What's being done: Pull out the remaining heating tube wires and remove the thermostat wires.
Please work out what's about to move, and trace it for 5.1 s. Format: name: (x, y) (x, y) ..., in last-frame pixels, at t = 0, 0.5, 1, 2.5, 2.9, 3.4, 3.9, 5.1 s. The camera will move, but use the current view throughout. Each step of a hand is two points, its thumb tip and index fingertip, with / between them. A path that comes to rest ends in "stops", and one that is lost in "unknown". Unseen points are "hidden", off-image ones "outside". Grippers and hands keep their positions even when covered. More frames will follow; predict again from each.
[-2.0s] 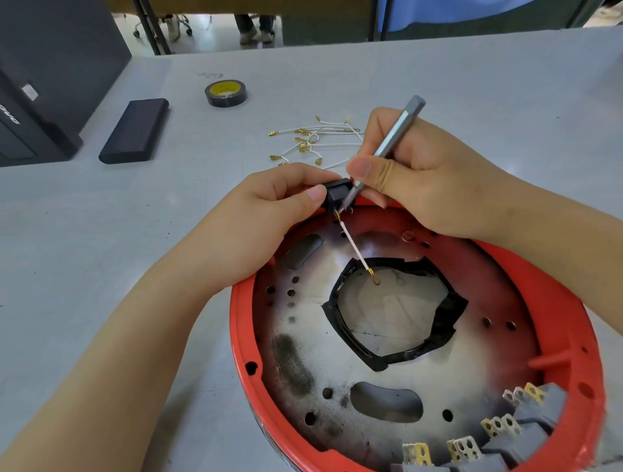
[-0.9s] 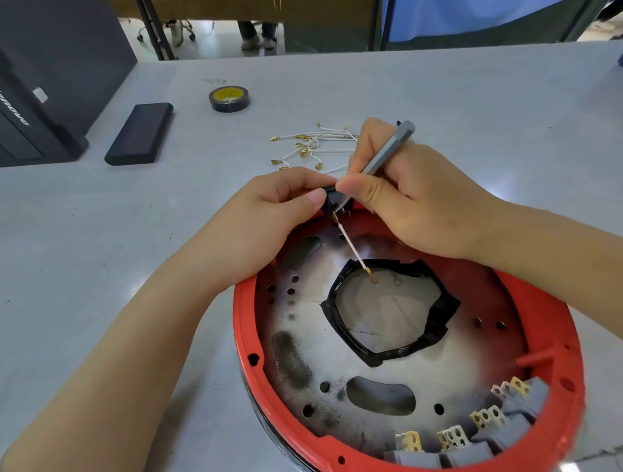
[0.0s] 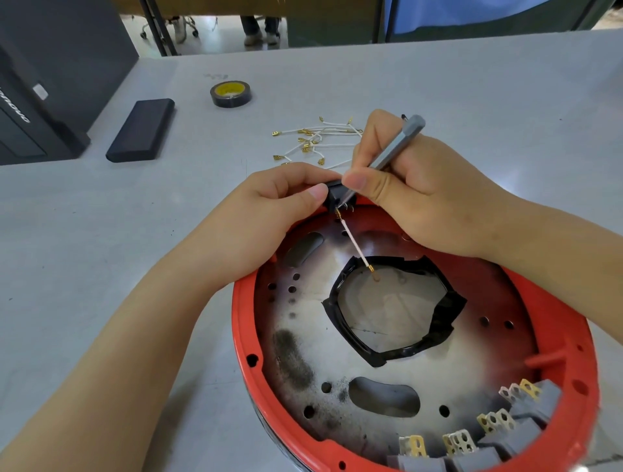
small silver screwdriver: (382, 160) (379, 153) (381, 154) (380, 154) (381, 156) (367, 188) (397, 133) (430, 124)
left hand: (322, 190)/(348, 186) (323, 189)/(349, 184) (322, 190)/(346, 185) (322, 189)/(350, 183) (323, 189)/(349, 186) (321, 191)/(346, 187) (322, 189)/(348, 185) (343, 190)/(351, 175)
right hand: (342, 172)/(361, 175) (336, 164)/(363, 171) (344, 159)/(363, 167) (337, 164)/(368, 171) (341, 168)/(362, 175) (335, 195)/(358, 201) (357, 137)/(380, 150) (442, 129)/(438, 105)

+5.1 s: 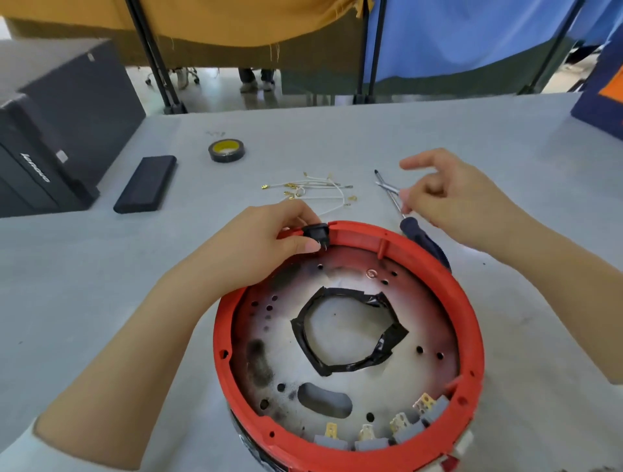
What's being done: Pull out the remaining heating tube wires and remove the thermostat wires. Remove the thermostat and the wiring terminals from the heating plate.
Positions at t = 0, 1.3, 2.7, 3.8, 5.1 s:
round metal cooker base with red rim: (349, 346) (339, 364) (356, 341) stops
left hand: (318, 243)/(324, 230) (324, 282)/(319, 240) (294, 229)/(298, 228) (299, 227)/(306, 220) (294, 229)/(302, 221)
right hand: (399, 192)/(395, 173) (306, 273)/(300, 235) (304, 232)/(313, 221) (313, 235)/(318, 210) (308, 241)/(315, 210)

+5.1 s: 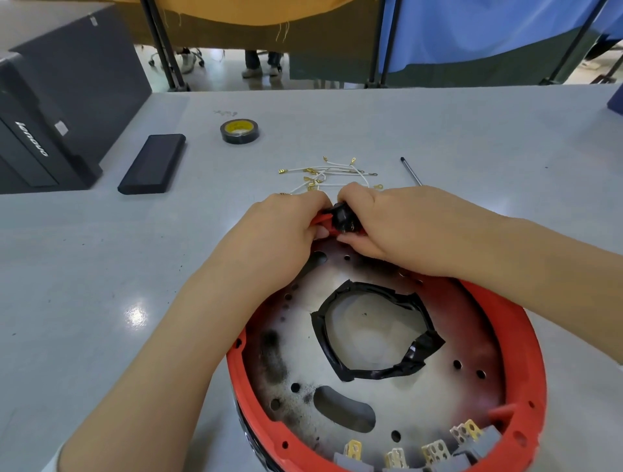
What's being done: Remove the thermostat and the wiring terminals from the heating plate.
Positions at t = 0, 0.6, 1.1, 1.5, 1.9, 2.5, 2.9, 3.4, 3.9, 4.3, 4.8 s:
black power socket: (345, 217) (343, 216) (342, 218) (360, 174) (404, 152) (369, 202) (371, 190) (349, 194) (356, 181) stops
bunch of white wires with brass terminals: (326, 175) (326, 175) (326, 175) (326, 175) (326, 175) (326, 175) (323, 174) (301, 175) (301, 175) (304, 179) (304, 179)
right hand: (337, 232)/(344, 197) (356, 219)/(354, 198) (339, 228)/(337, 194) (349, 191)/(358, 167) (388, 157)/(389, 145) (370, 214)/(350, 205) (361, 205)/(359, 170) (335, 191)/(339, 163) (352, 172)/(367, 169) (424, 225)/(442, 222) (387, 173)/(393, 171)

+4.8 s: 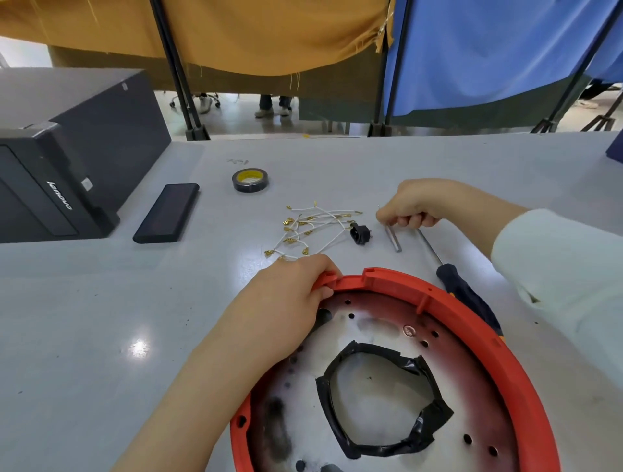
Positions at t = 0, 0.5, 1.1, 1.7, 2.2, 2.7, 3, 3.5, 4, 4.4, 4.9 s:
round metal cooker base with red rim: (392, 399) (392, 399) (386, 463) (391, 456) outside (390, 471) (385, 460) stops
gray push switch with terminals: outside outside outside outside outside (372, 340) (367, 342) (364, 336) (363, 343) (362, 342) (356, 330)
left hand: (330, 279)/(343, 273) (322, 277)/(337, 270) (344, 294)/(328, 227) (293, 314)/(285, 286) (319, 305)/(331, 262) (344, 303)/(347, 276) (330, 293)/(334, 281) (317, 298)/(331, 273) (319, 296)/(333, 276) (340, 291)/(340, 278) (329, 290)/(332, 276)
right hand: (390, 225)/(395, 224) (383, 213)/(399, 229) (395, 302)/(363, 276) (397, 291)/(384, 283) (353, 310)/(342, 266) (356, 300)/(337, 244) (358, 305)/(338, 245) (360, 299)/(335, 248) (361, 299)/(339, 244) (353, 295)/(335, 241) (359, 305)/(342, 267)

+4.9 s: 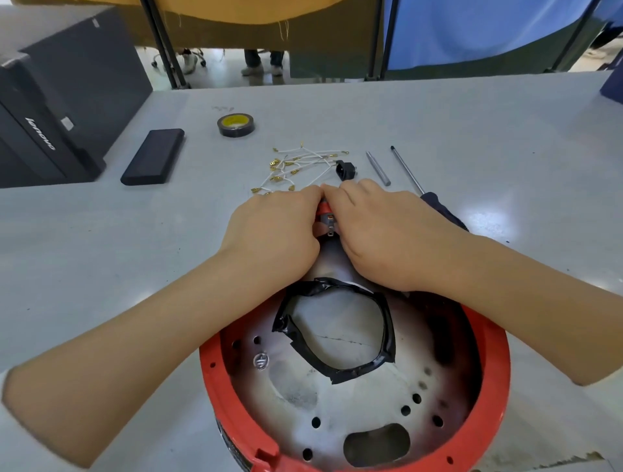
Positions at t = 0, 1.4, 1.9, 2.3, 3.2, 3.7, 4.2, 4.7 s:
black power socket: (346, 170) (346, 170) (346, 170) (346, 170) (346, 170) (316, 187) (306, 189) (304, 187)
gray push switch with terminals: (328, 223) (328, 221) (325, 203) (326, 200) (363, 166) (331, 183) (337, 175) (320, 181)
bunch of white wires with brass terminals: (294, 169) (294, 169) (294, 169) (294, 169) (294, 169) (268, 175) (259, 175) (259, 175)
left hand: (312, 213)/(315, 202) (309, 214)/(319, 200) (310, 208)/(319, 186) (322, 206)/(316, 139) (339, 209)/(336, 155) (324, 203)/(329, 203) stops
right hand: (340, 226)/(325, 193) (342, 225)/(326, 192) (332, 216)/(316, 192) (316, 195)/(324, 213) (373, 179)/(355, 161) (319, 195)/(320, 181) (326, 195)/(318, 166) (302, 194)/(308, 180)

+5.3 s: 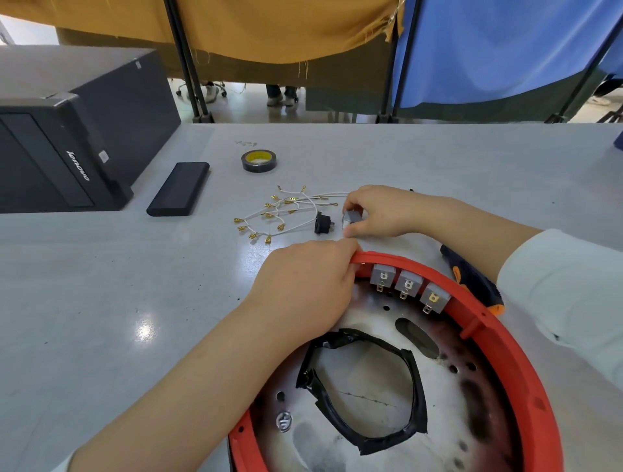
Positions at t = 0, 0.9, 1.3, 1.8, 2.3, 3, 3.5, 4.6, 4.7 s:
round metal cooker base with red rim: (393, 391) (398, 408) stops
left hand: (355, 250)/(353, 253) (361, 272)/(348, 258) (355, 257)/(342, 255) (345, 260)/(339, 258) (350, 265)/(348, 255) (325, 264)/(338, 250) (344, 257)/(346, 241) (352, 270)/(347, 251) (344, 263)/(345, 253)
right hand: (342, 231)/(343, 212) (373, 271)/(346, 258) (367, 260)/(343, 223) (370, 267)/(343, 244) (364, 270)/(340, 225) (372, 278)/(351, 244) (365, 273)/(348, 221) stops

